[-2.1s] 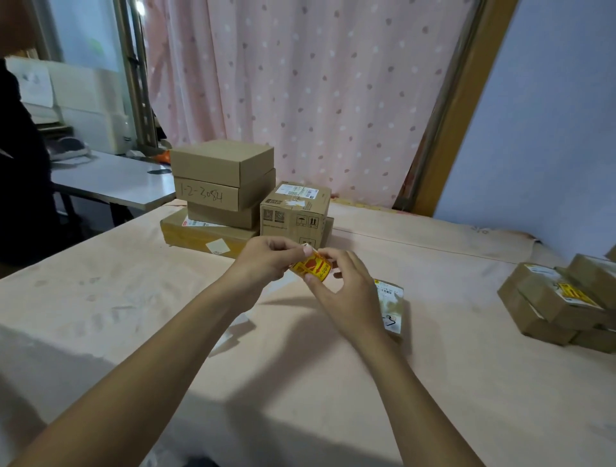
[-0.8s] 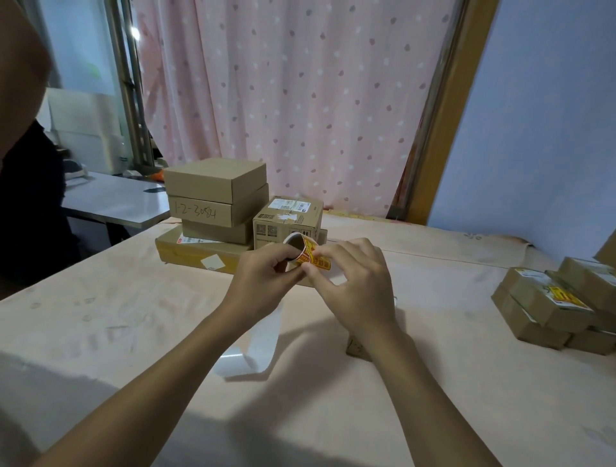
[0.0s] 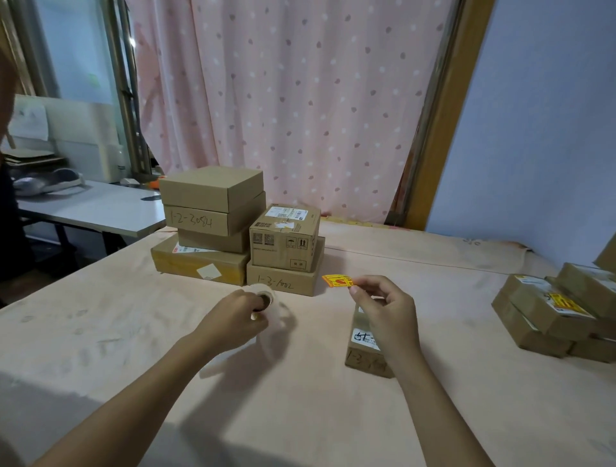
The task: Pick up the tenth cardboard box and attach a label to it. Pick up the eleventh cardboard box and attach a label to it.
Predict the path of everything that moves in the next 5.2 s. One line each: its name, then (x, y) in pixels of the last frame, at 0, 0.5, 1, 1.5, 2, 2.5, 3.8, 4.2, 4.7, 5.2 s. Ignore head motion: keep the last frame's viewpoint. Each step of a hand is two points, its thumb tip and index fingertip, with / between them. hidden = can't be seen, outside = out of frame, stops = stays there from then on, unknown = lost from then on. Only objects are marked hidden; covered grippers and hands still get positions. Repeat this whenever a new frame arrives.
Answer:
roll of yellow labels: (260, 300) (270, 310) (263, 312) stops
small cardboard box with white shipping label: (366, 347) (366, 347) (386, 343) (389, 341) (387, 341) (399, 340) (575, 293) (568, 292) (562, 288) (562, 288)
yellow and red sticker label: (338, 280) (368, 312) (379, 332) (381, 335) (380, 335) (394, 333) (580, 287) (576, 283) stops
left hand: (262, 314)/(256, 317) (266, 315)/(270, 304) (365, 319)/(370, 316) (367, 331)/(371, 322) (365, 331)/(364, 318) (375, 332)/(375, 326) (571, 317)/(574, 288) (577, 333)/(576, 287) (582, 344)/(570, 299) (452, 299)/(437, 275)
right hand: (353, 287)/(352, 283) (378, 308)/(381, 305) (386, 327)/(390, 322) (387, 329)/(388, 325) (392, 332)/(389, 327) (400, 340)/(400, 320) (602, 319)/(612, 308) (579, 325)/(586, 318) (575, 340)/(574, 330) (476, 302)/(469, 297)

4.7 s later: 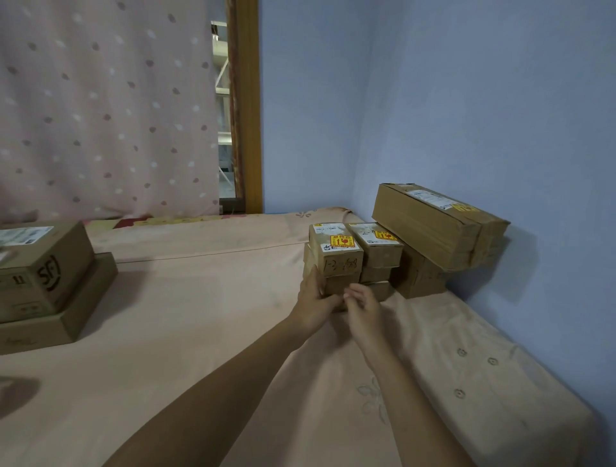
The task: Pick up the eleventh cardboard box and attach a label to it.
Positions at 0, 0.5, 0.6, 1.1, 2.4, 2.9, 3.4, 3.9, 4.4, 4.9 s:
SF printed cardboard box: (40, 270) (40, 270) (40, 270) (40, 270) (102, 234) (110, 262) (119, 331) (97, 385) (71, 395) (71, 395)
left hand: (345, 300)/(336, 260) (229, 296)/(220, 271) (185, 293)/(177, 269) outside outside outside/(20, 300) (7, 346)/(14, 351) (10, 381)/outside outside outside
right hand: (347, 296)/(347, 286) (253, 290)/(254, 285) (220, 286)/(224, 279) (40, 296)/(57, 285) (87, 290)/(121, 274) (164, 277)/(157, 270) (175, 295)/(206, 299) (161, 340)/(169, 334) (49, 346)/(62, 344) outside

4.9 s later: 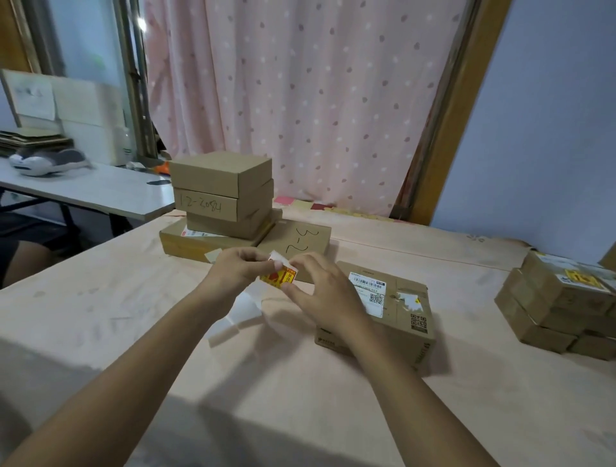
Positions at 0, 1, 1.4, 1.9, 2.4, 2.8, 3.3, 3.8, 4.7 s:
roll of yellow labels: (279, 272) (259, 253) (254, 255) (264, 279) (265, 291) (259, 294) stops
SF printed cardboard box: (383, 314) (383, 314) (383, 314) (383, 314) (383, 314) (383, 314) (383, 314) (383, 314) (418, 290)
yellow and red sticker label: hidden (275, 255) (267, 260) (312, 265) (338, 269) (364, 281) (414, 305) (412, 305) (462, 278)
left hand: (282, 265)/(276, 272) (263, 264)/(263, 255) (260, 266)/(257, 258) (252, 291)/(255, 284) (256, 295)/(263, 286) (304, 281)/(309, 275) (409, 311)/(410, 297) (407, 329)/(406, 312) (376, 275)/(383, 281)
right hand: (287, 283)/(290, 264) (264, 258)/(272, 249) (271, 256)/(272, 253) (324, 258)/(319, 256) (350, 265)/(349, 263) (379, 279)/(374, 272) (424, 299)/(417, 294) (421, 305)/(416, 295) (471, 298)/(478, 290)

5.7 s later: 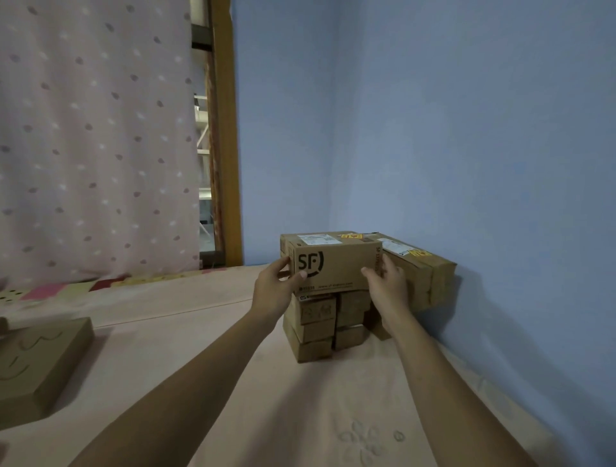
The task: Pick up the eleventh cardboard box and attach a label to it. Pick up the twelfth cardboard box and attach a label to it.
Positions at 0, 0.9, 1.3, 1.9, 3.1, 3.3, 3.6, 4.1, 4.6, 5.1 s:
left hand: (304, 267)/(294, 253) (295, 301)/(287, 286) (188, 326)/(183, 305) outside outside outside outside outside outside outside
right hand: (365, 264)/(383, 251) (319, 302)/(332, 284) (221, 300)/(234, 283) outside outside outside outside (146, 288)/(129, 307) (173, 411)/(169, 411) (171, 430)/(178, 441)

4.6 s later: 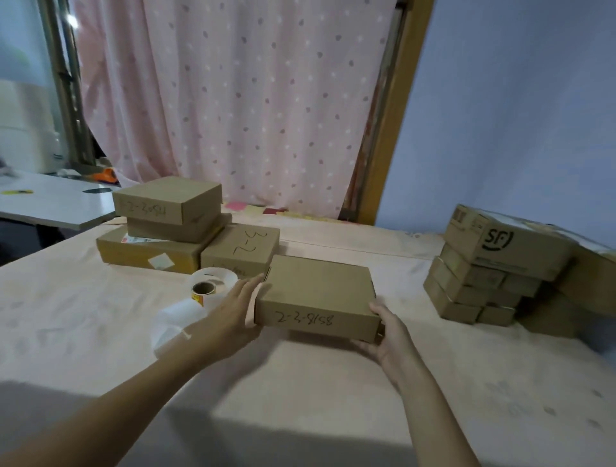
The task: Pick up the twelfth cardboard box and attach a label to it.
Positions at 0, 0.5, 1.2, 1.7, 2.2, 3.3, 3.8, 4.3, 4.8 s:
roll of yellow labels: (204, 294) (204, 294) (207, 294) (246, 275) (242, 271) (222, 275) (213, 301) (223, 299) (216, 304)
flat cardboard box marked 2-2-8158: (317, 297) (314, 310) stops
yellow and red sticker label: hidden hidden hidden hidden hidden (244, 275) (284, 284) (301, 299) (349, 310)
left hand: (264, 325)/(264, 277) (264, 333)/(267, 302) (199, 301)/(212, 287) (243, 269)/(240, 272) (232, 283)/(237, 269) (217, 291)/(217, 280) (205, 310)/(214, 297) (219, 311)/(226, 299) (322, 316)/(320, 316)
right hand: (368, 305)/(360, 305) (363, 317)/(362, 327) (312, 305)/(313, 304) (236, 296)/(241, 257) (243, 276)/(250, 263) (255, 270)/(254, 270) (293, 284)/(292, 278) (312, 295)/(311, 292) (358, 307)/(359, 304)

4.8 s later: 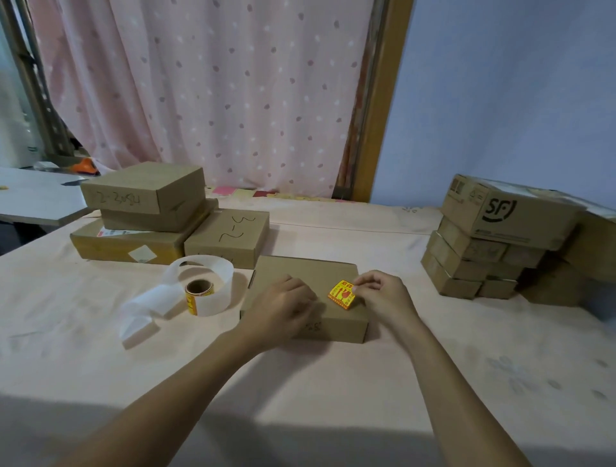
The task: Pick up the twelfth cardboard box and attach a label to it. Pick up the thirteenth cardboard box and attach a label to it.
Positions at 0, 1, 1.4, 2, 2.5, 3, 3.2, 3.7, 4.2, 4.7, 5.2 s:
flat cardboard box marked 2-2-8158: (308, 296) (306, 298) (328, 296) (397, 284) (401, 272) (406, 273) stops
flat cardboard box marked 3-2: (228, 236) (228, 236) (228, 236) (228, 236) (228, 236) (228, 236) (228, 236) (228, 236) (229, 234) (236, 231) (281, 191)
yellow and red sticker label: (343, 294) (343, 296) (364, 295) (408, 291) (395, 279) (400, 278) stops
left hand: (313, 303)/(311, 302) (252, 292)/(251, 286) (268, 289)/(273, 285) (354, 282)/(343, 280) (390, 285)/(371, 276) (371, 279)/(359, 269) (322, 258)/(319, 248) (193, 235)/(190, 233) (200, 239)/(195, 248) (202, 240)/(203, 252) (222, 214)/(228, 220)
right hand: (352, 290)/(353, 287) (356, 296)/(369, 284) (379, 293)/(382, 296) (425, 300)/(427, 304) (420, 300)/(418, 305) (415, 290)/(405, 289) (363, 267)/(356, 269) (249, 236)/(251, 238) (242, 241)/(247, 248) (254, 237)/(263, 240) (316, 210)/(319, 210)

